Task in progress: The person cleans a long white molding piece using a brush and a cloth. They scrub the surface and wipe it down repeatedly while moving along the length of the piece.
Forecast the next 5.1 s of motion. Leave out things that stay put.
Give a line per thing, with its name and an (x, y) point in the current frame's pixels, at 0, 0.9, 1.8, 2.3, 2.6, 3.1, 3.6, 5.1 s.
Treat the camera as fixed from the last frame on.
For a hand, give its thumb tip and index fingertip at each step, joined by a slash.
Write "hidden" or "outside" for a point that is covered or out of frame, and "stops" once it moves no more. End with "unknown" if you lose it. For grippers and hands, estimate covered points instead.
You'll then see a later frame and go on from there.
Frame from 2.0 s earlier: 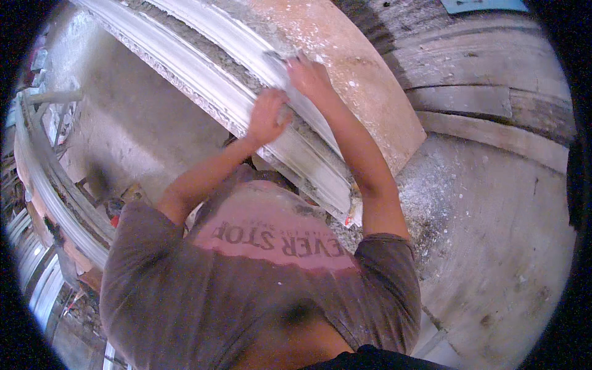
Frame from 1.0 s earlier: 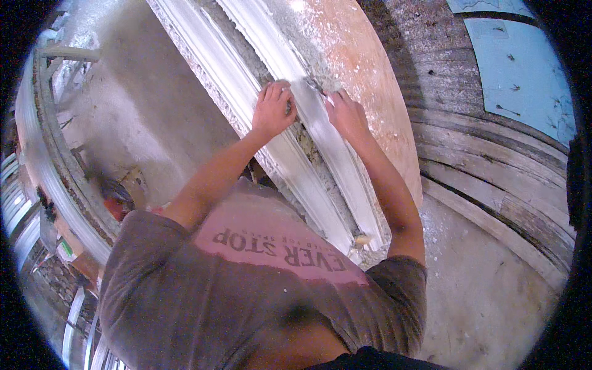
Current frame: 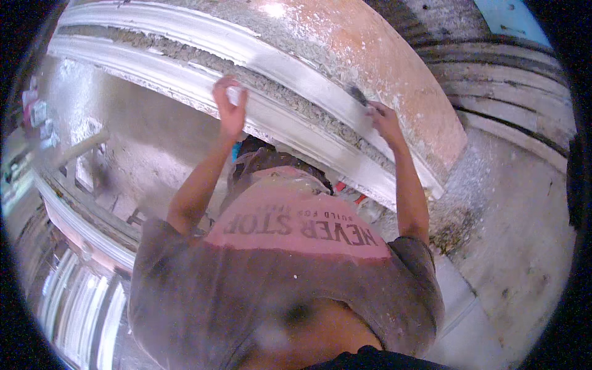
small metal putty knife: (362, 99) (331, 72) (330, 74) (356, 95) (360, 100) (388, 123) (419, 155) (303, 77)
paintbrush with red-tipped handle: (419, 205) (419, 205) (419, 205) (419, 205) (419, 205) (415, 194) (420, 224) (443, 183)
left hand: (247, 91)/(240, 83) (269, 71)/(266, 62) (312, 76)/(316, 71) (344, 95)/(346, 89) (350, 101)/(351, 94) (382, 128)/(383, 119) (415, 157)/(414, 149) (294, 91)/(292, 84)
right hand: (365, 107)/(364, 101) (334, 79)/(335, 76) (361, 151)/(366, 143) (380, 189)/(382, 185) (397, 199)/(400, 198) (409, 198)/(417, 197) (409, 225)/(412, 225) (438, 175)/(439, 178)

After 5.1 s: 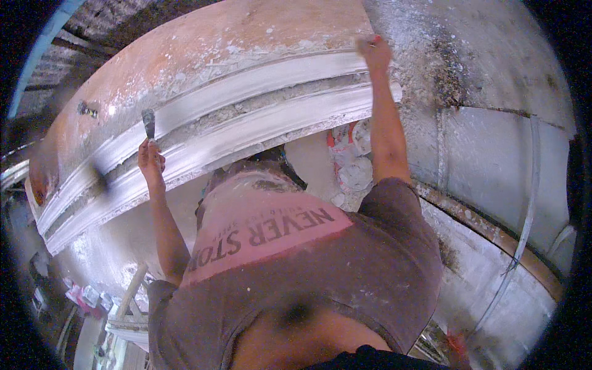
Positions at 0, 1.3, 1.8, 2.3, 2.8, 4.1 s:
small metal putty knife: (149, 128) (166, 133) (123, 160) (122, 156) (150, 137) (160, 129)
paintbrush with red-tipped handle: (369, 44) (361, 72) (277, 119) (256, 150) (217, 150) (263, 177)
left hand: (152, 142)/(152, 138) (160, 151)/(158, 145) (115, 170)/(117, 164) (116, 166)/(116, 159) (141, 150)/(141, 144) (159, 139)/(157, 132)
right hand: (357, 44)/(364, 44) (370, 74)/(371, 72) (294, 119)/(299, 112) (275, 150)/(280, 143) (234, 147)/(240, 141) (278, 179)/(283, 176)

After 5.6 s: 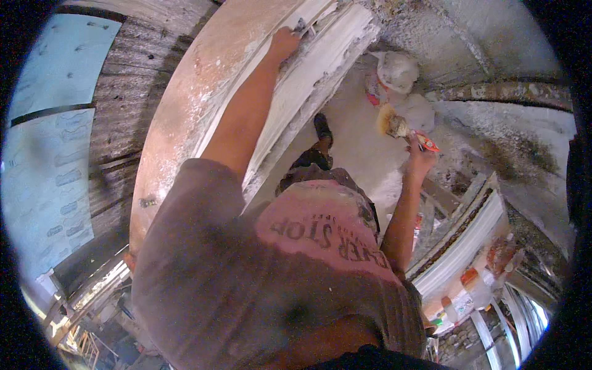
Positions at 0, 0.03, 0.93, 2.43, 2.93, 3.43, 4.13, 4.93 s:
small metal putty knife: (299, 28) (298, 31) (296, 5) (194, 209) (177, 199) (171, 215) (179, 182) (171, 215)
paintbrush with red-tipped handle: (404, 130) (406, 127) (332, 44) (195, 138) stops
left hand: (291, 43)/(285, 41) (295, 44)/(289, 42) (288, 19)/(288, 22) (201, 226)/(202, 214) (187, 244)/(183, 245) (190, 226)/(180, 231) (182, 232)/(174, 236) (183, 234)/(176, 237)
right hand: (411, 137)/(415, 133) (415, 135)/(419, 131) (329, 37)/(331, 33) (201, 207)/(196, 200) (178, 193)/(177, 193) (172, 208)/(172, 207) (177, 182)/(176, 178) (174, 209)/(176, 205)

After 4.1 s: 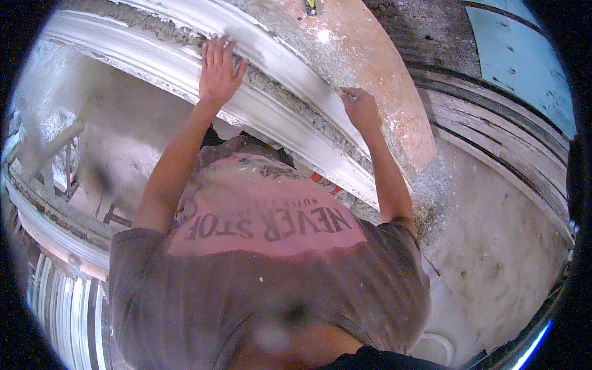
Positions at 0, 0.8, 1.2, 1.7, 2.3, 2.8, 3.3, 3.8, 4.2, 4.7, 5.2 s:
small metal putty knife: (339, 91) (269, 34) (331, 80) (263, 22) outside (197, 15) (263, 33) outside (263, 29) outside outside
left hand: (245, 61)/(235, 40) (236, 57)/(230, 42) (240, 59)/(233, 43) (234, 54)/(222, 38) (208, 43)/(191, 23) (151, 48)/(140, 37) (157, 47)/(148, 34) outside outside unknown
right hand: (342, 93)/(342, 85) (285, 50)/(285, 47) (335, 91)/(333, 89) (272, 32)/(274, 33) outside (208, 28)/(197, 17) (265, 47)/(270, 38) (220, 3)/(224, 4) (267, 34)/(267, 35) (204, 10)/(209, 6) (211, 6)/outside

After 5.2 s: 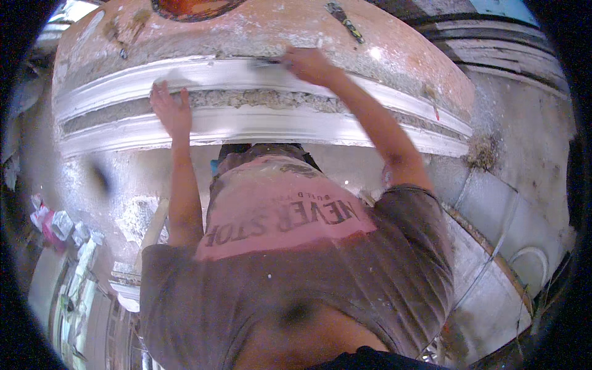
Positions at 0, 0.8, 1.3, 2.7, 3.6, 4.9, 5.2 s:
small metal putty knife: (266, 63) (214, 60) (187, 63) (85, 87) (102, 75) (88, 83) (95, 81)
left hand: (183, 89)/(164, 82) (182, 88)/(165, 81) (180, 91)/(166, 86) (128, 106)/(118, 96) (95, 122)/(89, 106) (55, 102)/(55, 100) (44, 111)/(43, 109)
right hand: (289, 67)/(280, 60) (239, 63)/(232, 58) (207, 61)/(202, 57) (92, 81)/(94, 77) (103, 81)/(112, 76) (89, 94)/(97, 88) (95, 92)/(104, 86)

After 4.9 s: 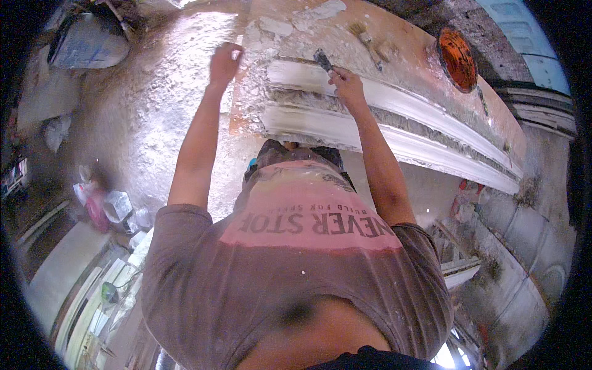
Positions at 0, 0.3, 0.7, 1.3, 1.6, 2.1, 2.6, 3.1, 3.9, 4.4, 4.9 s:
small metal putty knife: (325, 63) (334, 66) (301, 64) (288, 50) (287, 43) (345, 68) (379, 78) (408, 89) (436, 133) (331, 96) (281, 70)
left hand: (241, 54)/(240, 51) (200, 56)/(196, 54) (263, 63)/(264, 57) (220, 56)/(208, 47) (279, 55)/(282, 49) (339, 70)/(336, 68) (374, 80)/(369, 74) (404, 92)/(399, 84) (438, 139)/(433, 132) (325, 101)/(309, 84) (326, 102)/(308, 81)
right hand: (330, 75)/(330, 73) (338, 78)/(339, 76) (306, 76)/(307, 73) (283, 68)/(291, 57) (280, 74)/(288, 55) (390, 137)/(389, 132) (403, 143)/(401, 139) (422, 164)/(421, 159) (433, 153)/(430, 147) (340, 100)/(337, 90) (297, 69)/(296, 65)

